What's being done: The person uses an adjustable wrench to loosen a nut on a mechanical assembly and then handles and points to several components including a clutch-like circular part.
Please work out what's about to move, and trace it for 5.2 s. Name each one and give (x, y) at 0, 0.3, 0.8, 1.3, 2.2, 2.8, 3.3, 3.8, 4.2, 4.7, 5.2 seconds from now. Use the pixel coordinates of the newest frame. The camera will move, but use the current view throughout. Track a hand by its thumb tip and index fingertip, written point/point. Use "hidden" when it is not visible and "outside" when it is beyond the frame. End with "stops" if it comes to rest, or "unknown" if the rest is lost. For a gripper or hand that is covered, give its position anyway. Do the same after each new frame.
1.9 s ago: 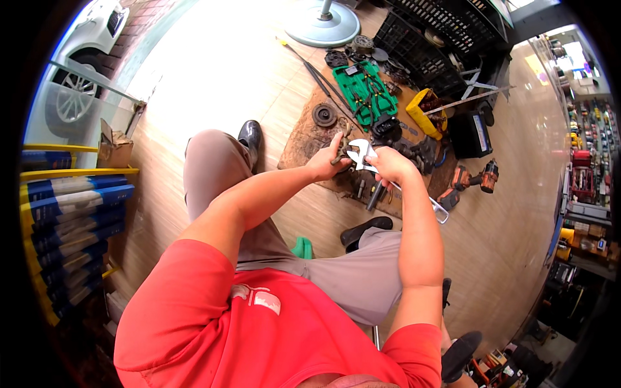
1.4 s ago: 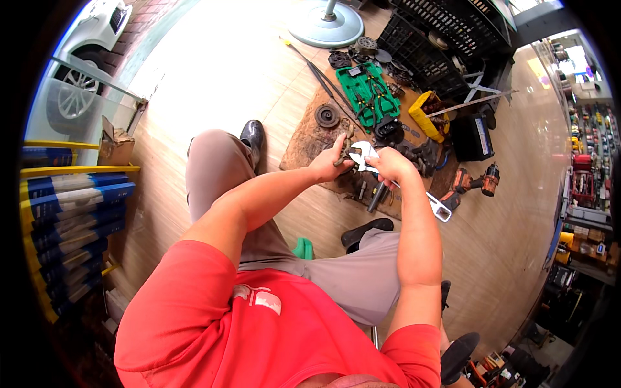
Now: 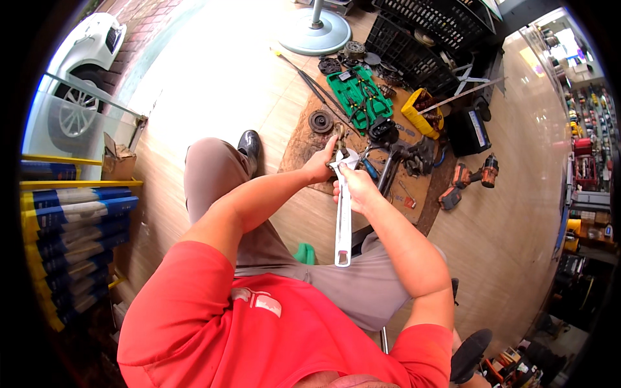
large silver adjustable wrench: (343, 206) (366, 194) (392, 181) (393, 180) (359, 204) (377, 182) (390, 184) (394, 174) (390, 181) (344, 208) (384, 171)
right hand: (342, 162)/(337, 176) (363, 156)/(360, 167) (364, 162)/(370, 170) (362, 160)/(368, 169) (345, 169)/(346, 180) (367, 147)/(368, 158) (363, 163)/(369, 171) (358, 158)/(372, 172) (356, 159)/(370, 174) (338, 171)/(336, 180) (369, 151)/(377, 155)

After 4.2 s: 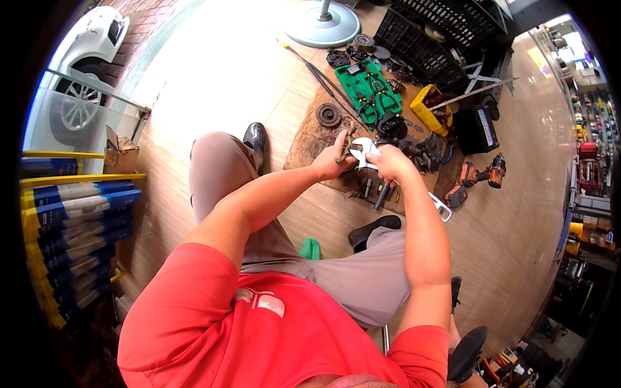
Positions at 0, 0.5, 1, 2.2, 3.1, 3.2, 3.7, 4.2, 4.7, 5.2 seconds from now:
large silver adjustable wrench: (400, 178) (353, 205) (394, 169) (378, 201) (401, 181) (400, 181) (407, 172) (387, 189) (374, 188) (426, 184)
metal three-jaw gear puller: (347, 148) (348, 143) (350, 146) (347, 146) (348, 146) (347, 146) (347, 146) (347, 146) (330, 153) (338, 142)
left hand: (352, 161)/(344, 128) (347, 162)/(344, 129) (353, 159)/(342, 128) (347, 160)/(342, 128) (354, 159)/(343, 128) (354, 159)/(343, 128) (354, 160)/(343, 129) (351, 160)/(343, 128) (342, 154)/(340, 135) (342, 149)/(336, 125)
right hand: (366, 155)/(379, 171) (347, 166)/(345, 175) (379, 148)/(388, 152) (357, 166)/(359, 177) (373, 162)/(383, 171) (372, 162)/(382, 169) (370, 156)/(382, 164) (361, 162)/(368, 174) (366, 138)/(359, 148) (425, 118)/(411, 133)

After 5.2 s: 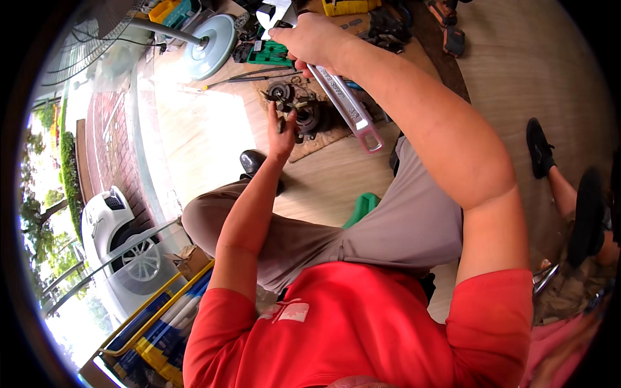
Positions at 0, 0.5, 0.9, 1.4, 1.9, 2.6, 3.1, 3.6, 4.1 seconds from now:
large silver adjustable wrench: (326, 80) (336, 73) (336, 73) (357, 64) (406, 89) (359, 99) (362, 96) (351, 123) (351, 123)
metal three-jaw gear puller: (289, 110) (290, 109) (287, 107) (288, 110) (292, 110) (287, 115) (292, 107) (300, 87) (299, 80)
left hand: (295, 113)/(276, 101) (296, 112)/(276, 99) (295, 111)/(277, 98) (297, 114)/(279, 98) (301, 116)/(282, 101) (294, 107)/(286, 104) (296, 94)/(296, 103) (300, 87)/(301, 97) (302, 83)/(302, 96)
right hand: (267, 35)/(286, 52) (271, 36)/(295, 50) (273, 37)/(299, 50) (299, 29)/(322, 35) (386, 74)/(391, 79) (358, 101)/(360, 98) (355, 93)/(356, 90) (327, 91)/(327, 83) (317, 82)/(317, 78)

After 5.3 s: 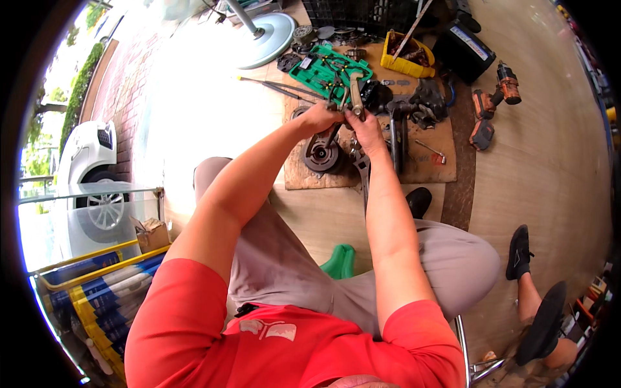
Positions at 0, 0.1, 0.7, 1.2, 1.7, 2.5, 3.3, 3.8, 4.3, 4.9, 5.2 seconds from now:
metal three-jaw gear puller: (347, 109) (348, 110) (345, 115) (353, 122) (332, 98) (324, 101) (394, 91) (385, 99) stops
long metal pipe: (395, 144) (395, 144) (395, 144) (395, 144) (395, 144) (395, 144) (395, 144) (390, 141) (405, 142) (328, 167) (328, 167)
left hand: (345, 116)/(340, 124) (346, 117)/(341, 125) (340, 99)/(342, 110) (346, 108)/(349, 119) (316, 80)/(328, 92) (325, 100)/(323, 93) (267, 94)/(259, 69) (259, 99)/(252, 71) (254, 94)/(246, 64) (224, 73)/(213, 66) (226, 81)/(217, 61)
right hand: (345, 113)/(346, 109) (347, 115)/(348, 112) (339, 129)/(341, 121) (350, 130)/(353, 121) (338, 113)/(332, 79) (326, 123)/(331, 106) (394, 106)/(401, 100) (392, 147)/(404, 148) (407, 148)/(420, 148) (319, 170)/(323, 129) (319, 170)/(324, 128)

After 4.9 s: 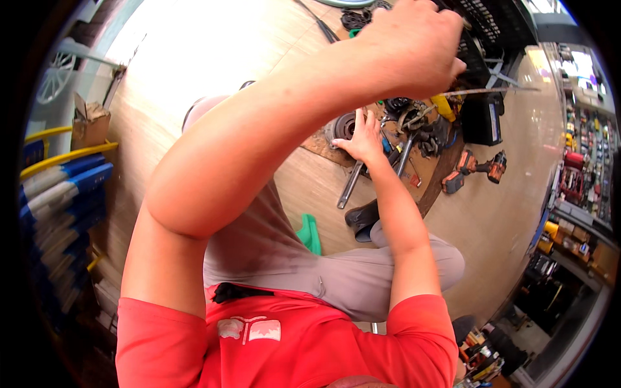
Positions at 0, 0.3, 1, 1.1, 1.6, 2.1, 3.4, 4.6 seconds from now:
round clutch pulley with bearing: (349, 130) (346, 138) (349, 137) (352, 135) (390, 124) (382, 130) (396, 126) (386, 126)
left hand: (457, 61)/(444, 34) (435, 55)/(430, 21) (426, 44)/(412, 18) (427, 45)/(413, 19) (415, 49)/(421, 18) (428, 44)/(412, 17) (422, 48)/(422, 24) (425, 45)/(417, 21)
right hand: (337, 141)/(362, 108) (333, 140)/(363, 107) (339, 135)/(366, 105) (341, 132)/(369, 102) (389, 112)/(394, 108) (408, 122)/(386, 115) (433, 136)/(396, 109) (422, 134)/(391, 109)

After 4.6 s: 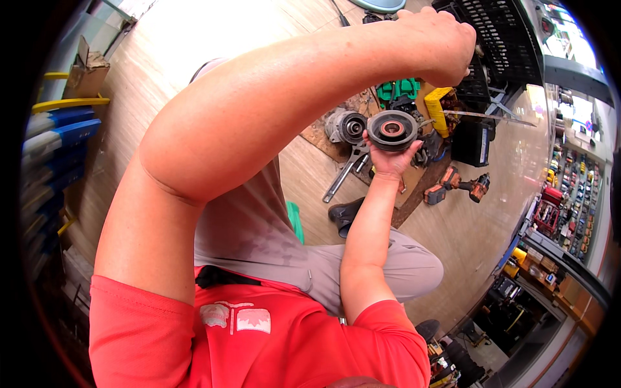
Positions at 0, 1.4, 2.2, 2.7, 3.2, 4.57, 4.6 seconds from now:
round clutch pulley with bearing: (392, 130) (380, 132) (434, 177) (438, 182) stops
left hand: (459, 68)/(456, 45) (454, 73)/(454, 53) (436, 103)/(441, 80) (408, 198)/(433, 181) (426, 215)/(444, 191) (422, 194)/(439, 187) (419, 196)/(437, 189)
right hand: (424, 144)/(398, 115) (419, 154)/(383, 108) (476, 191)/(435, 152) (475, 205)/(447, 165) (475, 204)/(447, 168) (475, 198)/(447, 161) (474, 198)/(446, 162)

